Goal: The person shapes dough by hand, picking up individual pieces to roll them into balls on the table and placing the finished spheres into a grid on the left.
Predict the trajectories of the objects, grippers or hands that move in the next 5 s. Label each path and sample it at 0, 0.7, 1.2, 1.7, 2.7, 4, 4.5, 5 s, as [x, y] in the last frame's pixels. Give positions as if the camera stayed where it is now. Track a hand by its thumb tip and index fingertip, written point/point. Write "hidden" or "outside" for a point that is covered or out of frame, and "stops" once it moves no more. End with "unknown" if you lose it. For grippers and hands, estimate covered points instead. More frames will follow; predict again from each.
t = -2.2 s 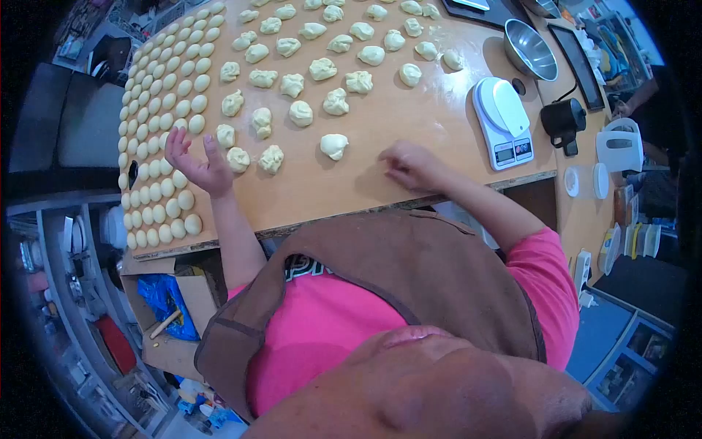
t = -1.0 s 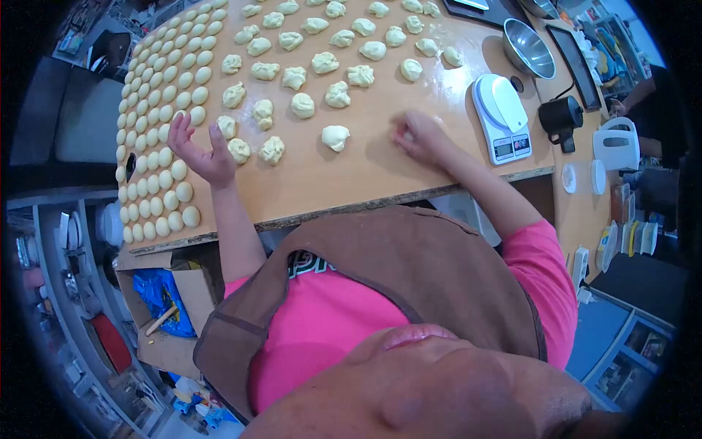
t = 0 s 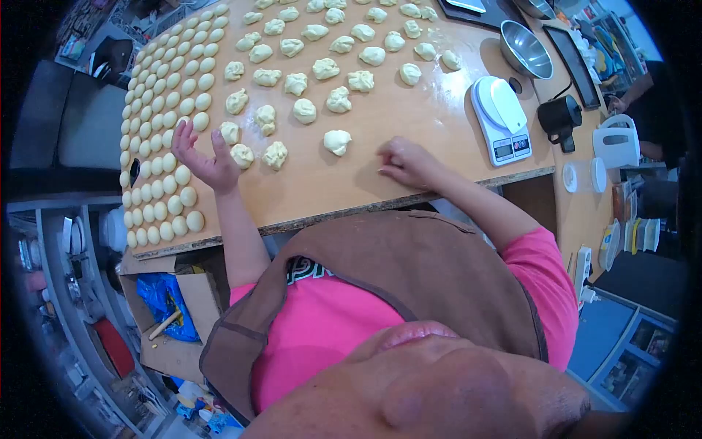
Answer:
smooth dough ball: [391, 162] [393, 150] [394, 140] hidden hidden hidden hidden hidden
left hand: [217, 126]/[190, 120] [223, 125]/[196, 116] [226, 124]/[199, 115] [224, 124]/[200, 115] [221, 124]/[195, 116] [223, 124]/[198, 115] [231, 123]/[205, 112] [228, 122]/[204, 111]
right hand: [380, 167]/[377, 151] [381, 173]/[384, 157] [380, 146]/[388, 131] [375, 180]/[380, 162] [391, 142]/[395, 137] [376, 175]/[384, 166] [367, 152]/[375, 142] [378, 175]/[384, 162]

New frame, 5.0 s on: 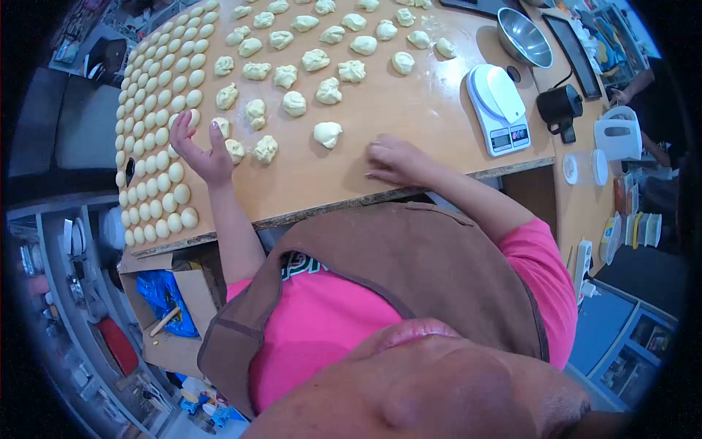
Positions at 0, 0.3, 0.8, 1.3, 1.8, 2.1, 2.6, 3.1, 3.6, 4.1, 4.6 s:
smooth dough ball: hidden hidden [393, 144] [377, 142] [401, 142] [365, 138] [371, 153] [378, 137] [364, 125] [377, 142] [373, 135]
left hand: [215, 119]/[190, 110] [218, 118]/[193, 108] [215, 118]/[190, 109] [227, 117]/[201, 105] [348, 152]/[359, 114] [347, 143]/[366, 119] [371, 159]/[366, 116] [367, 144]/[375, 113] [351, 129]/[365, 106] [378, 152]/[378, 107] [372, 141]/[374, 109]
right hand: [370, 168]/[375, 154] [362, 170]/[367, 156] [382, 157]/[385, 140] [366, 153]/[368, 130] [395, 154]/[409, 121] [388, 168]/[399, 141] [394, 156]/[383, 150] [404, 150]/[396, 140] [389, 141]/[376, 130] [397, 152]/[396, 146] [397, 146]/[388, 136]

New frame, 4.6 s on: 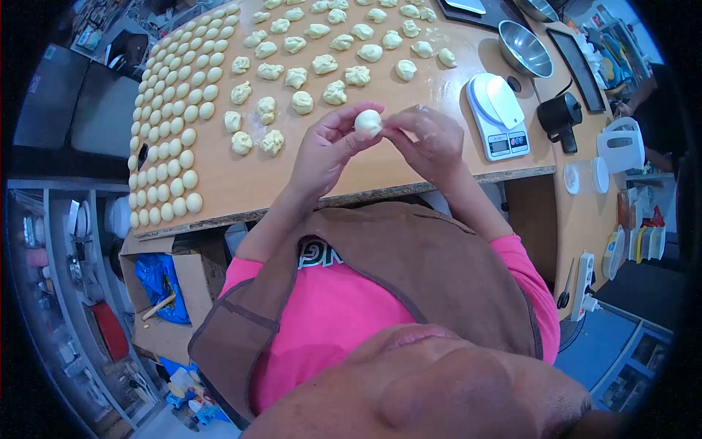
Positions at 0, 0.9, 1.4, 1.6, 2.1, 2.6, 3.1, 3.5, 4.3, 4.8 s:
smooth dough ball: [367, 123] [383, 144] hidden hidden hidden hidden hidden [397, 152] [389, 143] [393, 145]
left hand: [366, 126]/[370, 100] [290, 106]/[254, 79] [216, 135]/[184, 133] [218, 135]/[185, 134] [217, 136]/[184, 133] [224, 131]/[194, 124] [224, 133]/[195, 125] [225, 131]/[197, 123] [234, 127]/[208, 118] [237, 129]/[213, 119]
right hand: [388, 132]/[378, 121] [383, 112]/[390, 112] [379, 167]/[377, 159] [359, 139]/[360, 130] [384, 155]/[382, 145] [361, 142]/[362, 129] [379, 171]/[382, 158] [384, 164]/[389, 148] [379, 155]/[383, 136] [381, 181]/[380, 160]

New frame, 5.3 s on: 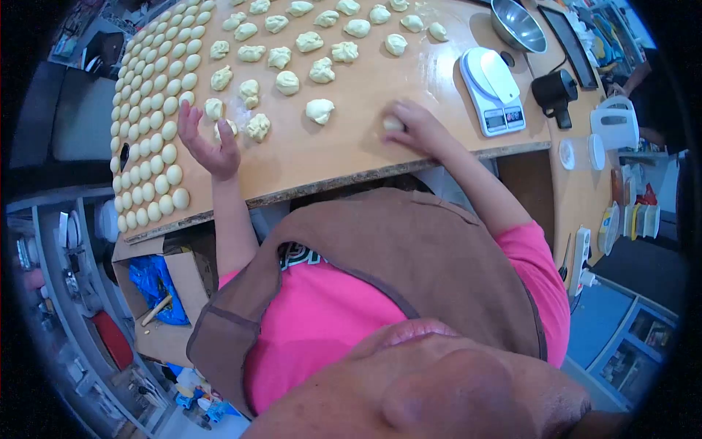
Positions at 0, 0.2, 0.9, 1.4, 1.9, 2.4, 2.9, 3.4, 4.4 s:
smooth dough ball: [393, 124] [387, 123] [358, 121] [359, 115] [360, 109] [358, 101] [356, 96] [362, 102] [353, 91]
left hand: [223, 115]/[196, 106] [239, 116]/[212, 102] [340, 122]/[360, 103] [340, 114]/[353, 94] [353, 115]/[353, 76] [349, 106]/[356, 79] [341, 100]/[354, 80] [354, 109]/[361, 73] [340, 93]/[353, 69]
right hand: [387, 135]/[387, 114] [374, 161]/[370, 133] [385, 139]/[386, 120] [384, 121]/[371, 109] [385, 119]/[371, 105] [380, 110]/[370, 97] [380, 106]/[364, 93] [387, 114]/[375, 103] [381, 101]/[366, 92]

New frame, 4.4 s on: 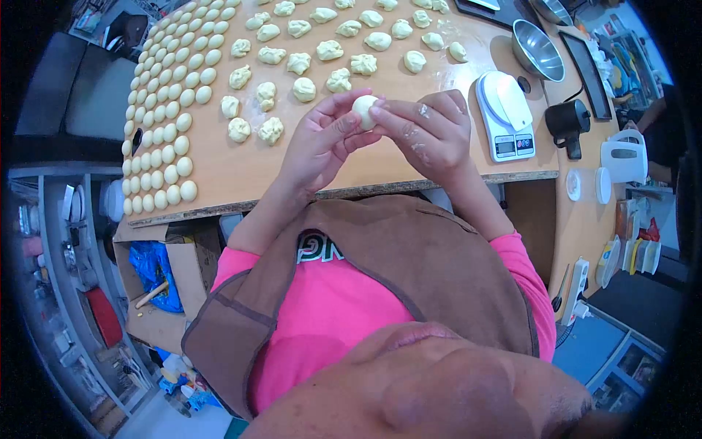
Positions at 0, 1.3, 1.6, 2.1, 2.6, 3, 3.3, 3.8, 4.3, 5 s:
smooth dough ball: [366, 111] [368, 135] [332, 127] [202, 188] stops
rough dough piece: [239, 131] [239, 131] [239, 131] [239, 131] [239, 131] [235, 129] [247, 105] [412, 143] [394, 123] [399, 126]
left hand: [354, 111]/[368, 87] [354, 135]/[373, 109] [320, 132]/[330, 97] [208, 189]/[190, 173] [223, 162]/[206, 139] [228, 133]/[222, 117] [227, 108]/[227, 93] [221, 120]/[208, 91] [234, 124]/[209, 106] [250, 116]/[229, 97]
right hand: [393, 122]/[379, 113] [383, 134]/[378, 85] [428, 69]/[426, 54] [390, 85]/[393, 73] [391, 88]/[395, 77] [395, 88]/[402, 78] [364, 116]/[365, 92] [410, 148]/[398, 116] [376, 121]/[374, 93] [386, 127]/[385, 108]

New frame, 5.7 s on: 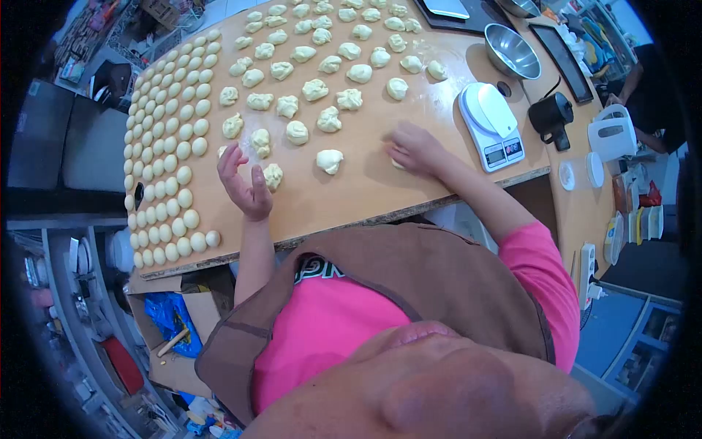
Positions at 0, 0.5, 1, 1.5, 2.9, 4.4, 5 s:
left hand: [254, 164]/[233, 147] [254, 164]/[235, 147] [255, 163]/[245, 153] [257, 162]/[249, 154] [257, 166]/[247, 159] stops
right hand: [389, 147]/[386, 139] [356, 165]/[353, 156] [382, 186]/[380, 178] [385, 156]/[385, 148] [371, 189]/[370, 181] [383, 171]/[384, 158] [375, 186]/[378, 171]

